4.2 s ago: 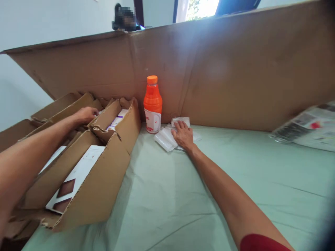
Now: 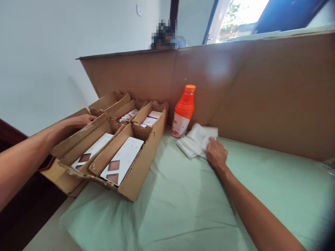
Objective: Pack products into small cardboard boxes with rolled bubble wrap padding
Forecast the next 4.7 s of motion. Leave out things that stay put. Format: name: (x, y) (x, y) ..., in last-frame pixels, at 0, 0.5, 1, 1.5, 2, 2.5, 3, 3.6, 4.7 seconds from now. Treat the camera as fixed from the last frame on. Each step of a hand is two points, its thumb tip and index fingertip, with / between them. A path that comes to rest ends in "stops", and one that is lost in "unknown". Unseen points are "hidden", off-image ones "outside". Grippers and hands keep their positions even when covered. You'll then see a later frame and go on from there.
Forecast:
cardboard box with white product carton: (120, 162) (120, 162) (120, 162) (120, 162) (120, 162) (120, 162) (127, 159) (167, 217) (220, 201)
bubble wrap strip: hidden hidden (141, 120) (209, 138) (205, 140) (207, 139) stops
right hand: (208, 143)/(207, 138) (207, 143)/(210, 137) (221, 143)/(227, 138) (222, 144)/(223, 138) (215, 145)/(216, 139) (231, 146)/(230, 141) (246, 155)/(236, 148) outside/(236, 233) (288, 242)/(267, 230)

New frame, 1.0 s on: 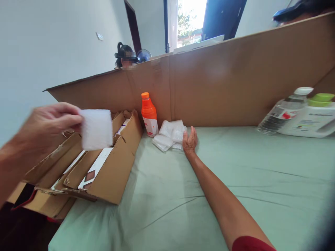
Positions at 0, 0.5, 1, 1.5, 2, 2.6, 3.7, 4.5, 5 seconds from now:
cardboard box with white product carton: (102, 173) (102, 173) (102, 173) (102, 173) (107, 166) (147, 205) (188, 178) (195, 185) (175, 177)
bubble wrap strip: (97, 129) (173, 130) (175, 133) (172, 131) (172, 131) (172, 131) (172, 131) (177, 129) (279, 187)
left hand: (96, 118)/(95, 117) (163, 121)/(163, 116) (170, 141)/(170, 133) (147, 159)/(143, 146) (101, 173)/(107, 159) (104, 234)/(94, 204) (164, 194)/(154, 179) (163, 196)/(154, 181) (163, 197)/(153, 183)
right hand: (185, 132)/(190, 126) (187, 133)/(188, 127) (183, 134)/(183, 130) (192, 132)/(192, 128) (196, 136)/(192, 132) (201, 210)/(196, 197) (223, 189)/(216, 188) (182, 118)/(180, 118) (309, 179)/(303, 174)

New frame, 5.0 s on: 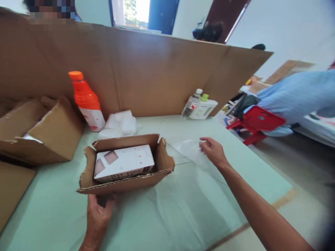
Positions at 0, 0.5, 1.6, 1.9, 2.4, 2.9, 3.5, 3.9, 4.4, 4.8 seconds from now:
cardboard box with white product carton: (127, 166) (127, 165) (126, 153) (127, 154) (127, 154) (127, 154) (126, 162) (118, 179) stops
bubble wrap strip: (189, 151) (187, 159) (187, 159) (186, 159) (171, 184) (168, 203) (169, 206) (165, 215) (159, 227) (144, 210)
left hand: (113, 191)/(102, 181) (113, 193)/(102, 185) (115, 182)/(103, 169) (106, 232)/(99, 212) outside outside outside outside outside outside
right hand: (200, 142)/(198, 140) (190, 175)/(186, 165) (158, 170)/(156, 157) (201, 189)/(190, 178) (194, 236)/(182, 233) (174, 219)/(170, 200) (146, 161)/(147, 150) (164, 179)/(160, 172) (153, 195)/(147, 193) (150, 186)/(146, 175)

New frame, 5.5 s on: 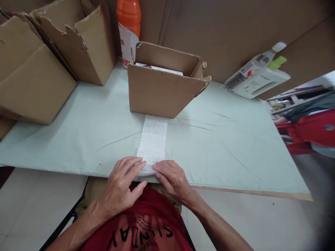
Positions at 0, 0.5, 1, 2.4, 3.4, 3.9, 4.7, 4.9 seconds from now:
cardboard box with white product carton: (163, 82) (163, 82) (163, 82) (163, 82) (177, 83) (175, 120) (165, 119) (161, 118)
bubble wrap strip: (152, 145) (152, 144) (150, 152) (149, 167) (201, 152) (224, 99) (203, 115) (198, 110)
left hand: (141, 175)/(148, 161) (141, 158)/(145, 148) (138, 161)/(143, 150) (146, 171)/(142, 149) (154, 88)/(160, 91) (144, 146)/(164, 144) (148, 141)/(162, 140) (149, 141)/(162, 141)
right hand: (157, 173)/(150, 168) (157, 174)/(152, 165) (160, 165)/(155, 156) (153, 168)/(154, 159) (214, 151)/(215, 143) (244, 102)/(256, 88) (215, 106)/(206, 92) (210, 105)/(201, 99)

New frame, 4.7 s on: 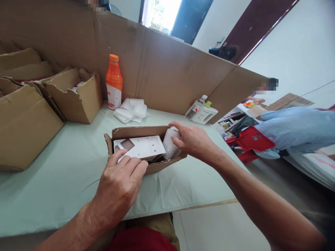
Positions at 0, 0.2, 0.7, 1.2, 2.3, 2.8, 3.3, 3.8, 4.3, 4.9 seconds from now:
cardboard box with white product carton: (147, 149) (145, 149) (145, 150) (145, 150) (166, 157) (172, 151) (219, 140) (221, 128) (218, 127) (218, 127)
bubble wrap strip: (172, 142) (168, 139) (167, 143) (167, 143) (196, 159) (202, 157) hidden hidden hidden hidden
left hand: (137, 168)/(147, 165) (138, 167)/(146, 166) (137, 169)/(146, 167) (134, 175)/(146, 166) (145, 169)/(140, 163) (164, 158)/(155, 150) (174, 171)/(178, 158) (173, 175)/(179, 169) (174, 175)/(180, 169) (137, 147)/(140, 138)
right hand: (176, 136)/(170, 127) (174, 135)/(168, 132) (173, 145)/(164, 143) (173, 144)/(168, 140) (189, 186)/(198, 160) (190, 172)/(208, 152) (222, 150)/(247, 148) (219, 136)/(242, 136) (213, 143)/(230, 142) (166, 171)/(163, 160)

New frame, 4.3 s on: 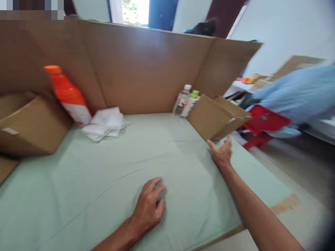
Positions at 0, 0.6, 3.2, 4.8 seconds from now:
cardboard box with purple tissue packs: (31, 124) (31, 124) hidden (119, 175)
bubble wrap strip: (109, 118) (109, 118) (109, 115) (138, 128)
left hand: (159, 199)/(166, 189) (100, 175)/(104, 160) unknown
right hand: (208, 140)/(229, 134) (149, 193)/(144, 179) (117, 121)/(113, 116) (161, 149)/(157, 145)

